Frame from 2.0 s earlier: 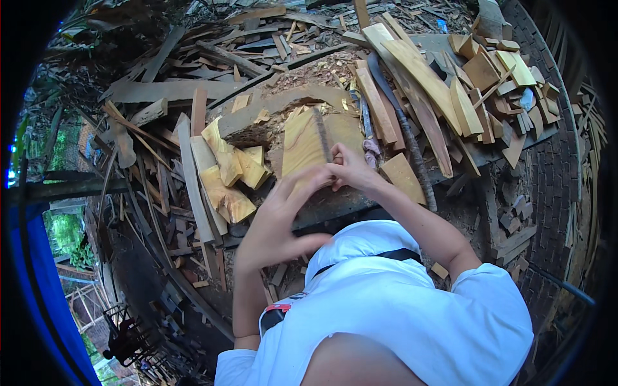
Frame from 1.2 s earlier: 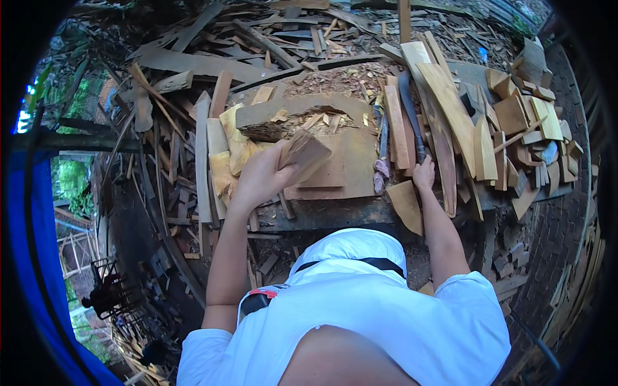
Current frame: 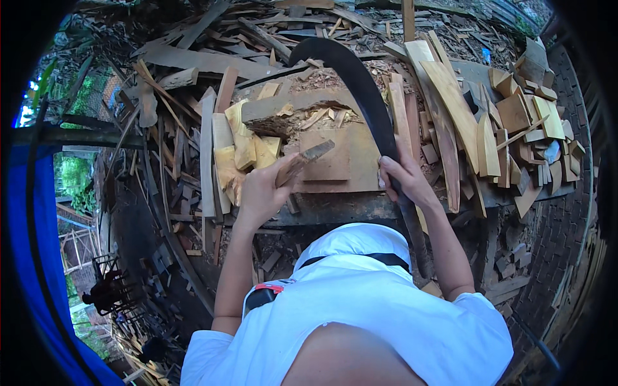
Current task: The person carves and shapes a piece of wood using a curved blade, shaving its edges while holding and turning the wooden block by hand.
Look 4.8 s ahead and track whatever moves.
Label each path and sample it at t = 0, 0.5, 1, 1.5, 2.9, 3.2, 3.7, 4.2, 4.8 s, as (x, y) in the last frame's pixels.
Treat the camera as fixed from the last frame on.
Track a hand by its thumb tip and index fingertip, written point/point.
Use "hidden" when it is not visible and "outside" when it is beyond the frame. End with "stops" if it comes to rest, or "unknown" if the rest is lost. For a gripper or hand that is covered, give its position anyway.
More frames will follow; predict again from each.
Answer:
long curved blade with dark handle: (386, 145) (315, 158) (311, 163) (311, 178) (339, 164) (301, 169) (322, 171) (319, 175) (342, 171)
right hand: (383, 164)/(381, 143) (339, 177)/(337, 163) (334, 179)/(341, 172) (335, 183)/(333, 171) (352, 173)/(352, 161) (334, 177)/(334, 166) (349, 172)/(346, 157) (336, 171)/(339, 161) (357, 173)/(353, 161)

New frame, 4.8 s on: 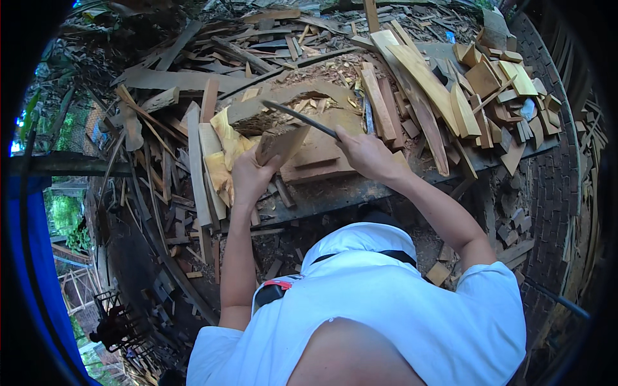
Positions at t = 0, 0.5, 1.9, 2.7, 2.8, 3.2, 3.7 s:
long curved blade with dark handle: (330, 132) (305, 130) (318, 127) (311, 120) (313, 126) (315, 130) (327, 135)
right hand: (344, 146)/(338, 136) (318, 138)/(317, 128) (330, 139)/(324, 129) (318, 128)/(316, 115) (318, 131)/(318, 121) (331, 135)/(329, 124) (336, 144)/(333, 135)

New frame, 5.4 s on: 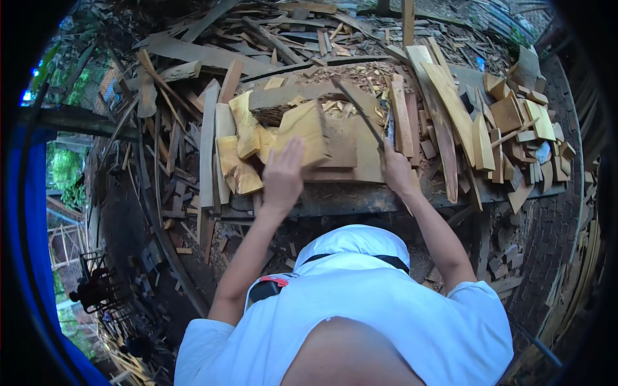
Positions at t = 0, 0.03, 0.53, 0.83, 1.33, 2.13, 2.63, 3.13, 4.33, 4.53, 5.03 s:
yellow wooden block: (301, 135) (307, 137) (322, 157) (318, 156) (314, 139) (313, 143) (308, 142) (305, 140) (309, 141) (307, 143) (325, 140)
long curved blade with dark handle: (380, 142) (382, 140) (391, 152) (395, 156) (376, 145) (344, 121) (339, 108) (335, 103) (348, 145) (348, 139) (357, 137)
left hand: (298, 169)/(302, 145) (301, 168)/(306, 145) (323, 156)/(306, 119) (305, 151)/(294, 123) (301, 147)/(291, 135) (304, 146)/(300, 137) (300, 143)/(294, 134) (297, 140)/(289, 133) (302, 142)/(294, 131) (300, 146)/(294, 134) (318, 146)/(315, 131)
right hand: (379, 152)/(382, 142) (380, 151)/(384, 142) (392, 167)/(395, 151) (397, 170)/(401, 168) (377, 159)/(381, 147) (350, 143)/(356, 134) (347, 134)/(350, 121) (342, 127)/(346, 115) (350, 154)/(355, 151) (351, 148)/(357, 145) (360, 148)/(366, 138)

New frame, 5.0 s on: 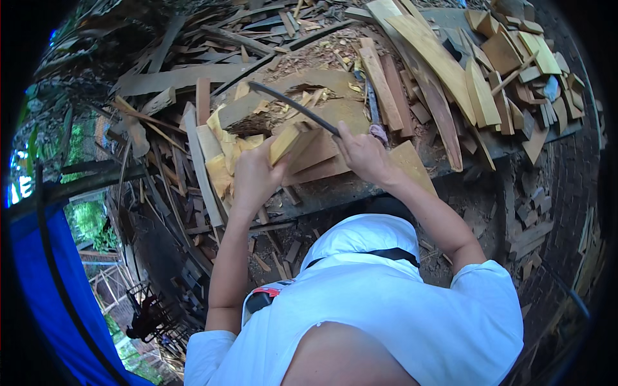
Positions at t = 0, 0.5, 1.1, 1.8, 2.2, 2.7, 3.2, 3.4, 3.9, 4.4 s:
long curved blade with dark handle: (332, 129) (324, 122) (337, 133) (331, 123) (325, 126) (325, 123) (302, 119) (312, 123) (321, 127) (320, 126)
left hand: (288, 157)/(281, 141) (284, 155)/(276, 143) (289, 153)/(278, 145) (285, 153)/(274, 144) (282, 152)/(272, 143) (280, 149)/(269, 142) (277, 148)/(267, 141) (283, 147)/(271, 140) stops
right hand: (338, 141)/(343, 126) (331, 140)/(335, 124) (337, 143)/(341, 131) (338, 138)/(338, 125) (330, 137)/(334, 124) (329, 135)/(333, 121) (313, 130)/(315, 114) (327, 132)/(328, 118) (331, 136)/(332, 121) (324, 134)/(327, 122)

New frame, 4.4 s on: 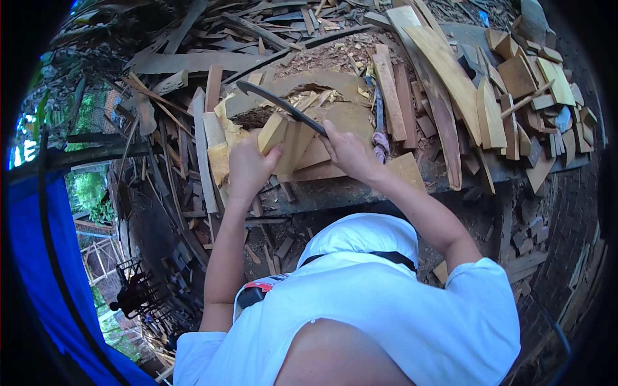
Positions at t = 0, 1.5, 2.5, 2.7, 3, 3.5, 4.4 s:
yellow wooden block: (287, 143) (288, 144) (267, 157) (272, 153) (262, 142) (267, 153) (269, 91)
long curved blade with dark handle: (318, 128) (342, 129) (404, 92) (392, 96) (369, 110) (333, 107) (289, 55)
square brown wooden board: (314, 152) (314, 152) (314, 152) (314, 152) (314, 152) (307, 131) (301, 88)
left hand: (279, 145)/(268, 137) (282, 151)/(270, 142) (253, 173)/(246, 163) (257, 166)/(249, 157) (251, 154)/(244, 145) (259, 163)/(249, 152) (263, 94)/(254, 87)
right hand: (321, 136)/(325, 125) (343, 137)/(348, 131) (404, 100)/(409, 99) (393, 103)/(396, 100) (361, 120)/(366, 119) (323, 122)/(330, 121) (301, 71)/(303, 58)

